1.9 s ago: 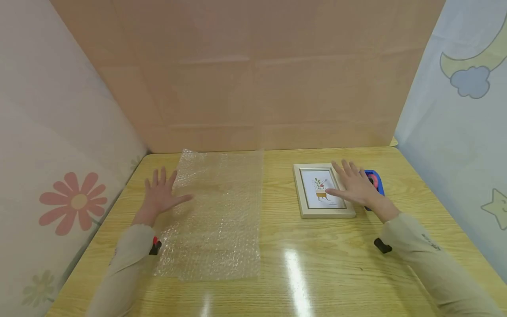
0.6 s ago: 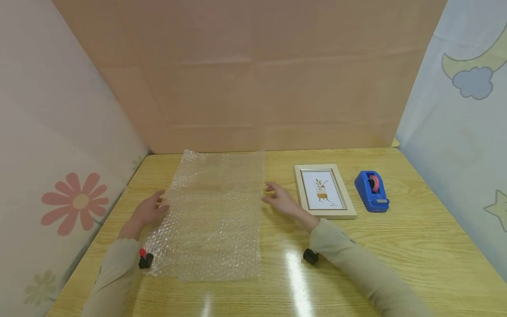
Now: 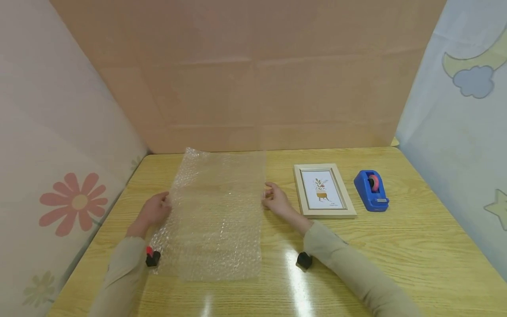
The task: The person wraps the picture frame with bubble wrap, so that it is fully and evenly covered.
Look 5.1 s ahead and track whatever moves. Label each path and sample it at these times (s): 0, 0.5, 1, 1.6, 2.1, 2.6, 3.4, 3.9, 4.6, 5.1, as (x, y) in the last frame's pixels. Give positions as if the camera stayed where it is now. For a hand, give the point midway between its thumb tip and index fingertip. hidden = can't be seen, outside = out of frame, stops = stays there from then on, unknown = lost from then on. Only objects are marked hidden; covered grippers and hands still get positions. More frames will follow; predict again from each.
left hand: (169, 200) (175, 194) (162, 214) (168, 205) (162, 209) (157, 205) (228, 192) (304, 208) (317, 213) (320, 213)
right hand: (268, 194) (276, 197) (279, 183) (290, 188) (292, 194) (292, 196) (321, 168) (334, 162) (338, 164) (343, 163)

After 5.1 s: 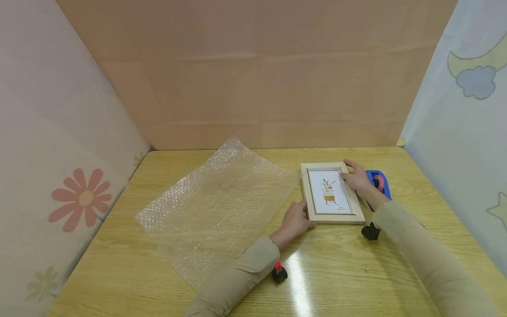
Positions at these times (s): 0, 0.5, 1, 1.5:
wooden picture frame: (331, 192) (335, 190) (332, 182) (301, 170)
left hand: (321, 217) (324, 213) (318, 203) (286, 193)
right hand: (349, 166) (357, 162) (354, 155) (327, 160)

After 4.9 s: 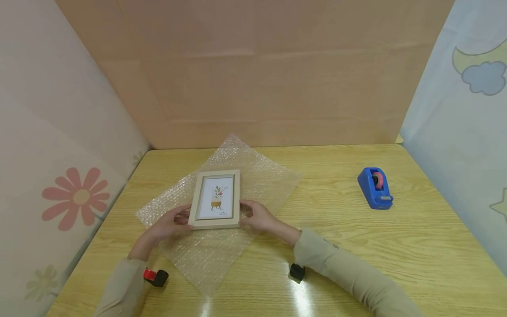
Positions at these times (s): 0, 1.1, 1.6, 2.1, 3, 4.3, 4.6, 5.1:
clear bubble wrap sheet: (222, 207) (224, 208) (223, 208) (222, 204) (225, 197) (227, 197) (227, 196) (231, 201)
wooden picture frame: (216, 199) (222, 198) (221, 198) (221, 198) (223, 203) (224, 202) (224, 202) (229, 206)
left hand: (194, 218) (201, 219) (199, 219) (199, 219) (196, 209) (205, 205) (205, 206) (210, 210)
right hand: (241, 214) (238, 245) (235, 258) (232, 252) (239, 218) (244, 209) (248, 202) (253, 204)

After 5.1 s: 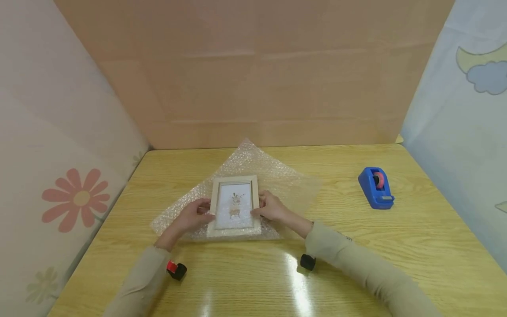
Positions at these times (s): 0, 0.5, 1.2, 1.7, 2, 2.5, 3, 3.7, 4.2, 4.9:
right hand: (258, 204) (266, 168) (270, 159) (268, 152) (263, 151) (258, 159) (254, 179) (259, 205) (257, 211) (259, 212)

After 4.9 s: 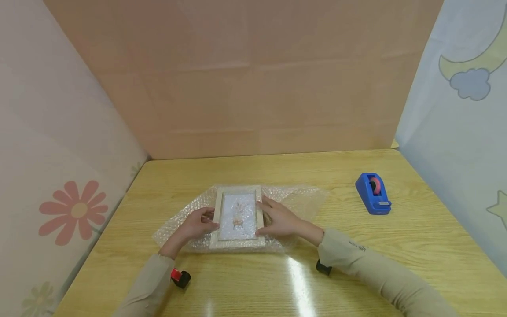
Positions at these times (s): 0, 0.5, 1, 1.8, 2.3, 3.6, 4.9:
clear bubble wrap sheet: (239, 217) (239, 218) (239, 218) (238, 218) (240, 218) (254, 217) (254, 216)
left hand: (219, 220) (219, 220) (190, 213) (167, 230) (169, 222) (246, 220) (252, 231)

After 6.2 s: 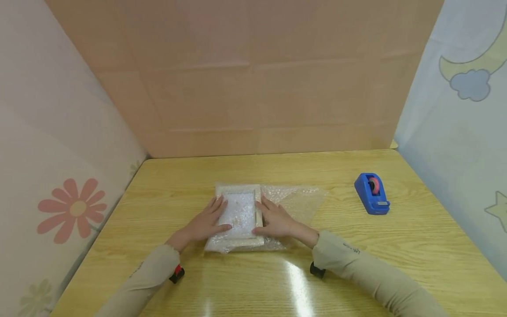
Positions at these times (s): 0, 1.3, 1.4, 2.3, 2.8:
right hand: (257, 218) (324, 192) (324, 193) (288, 175) (248, 172)

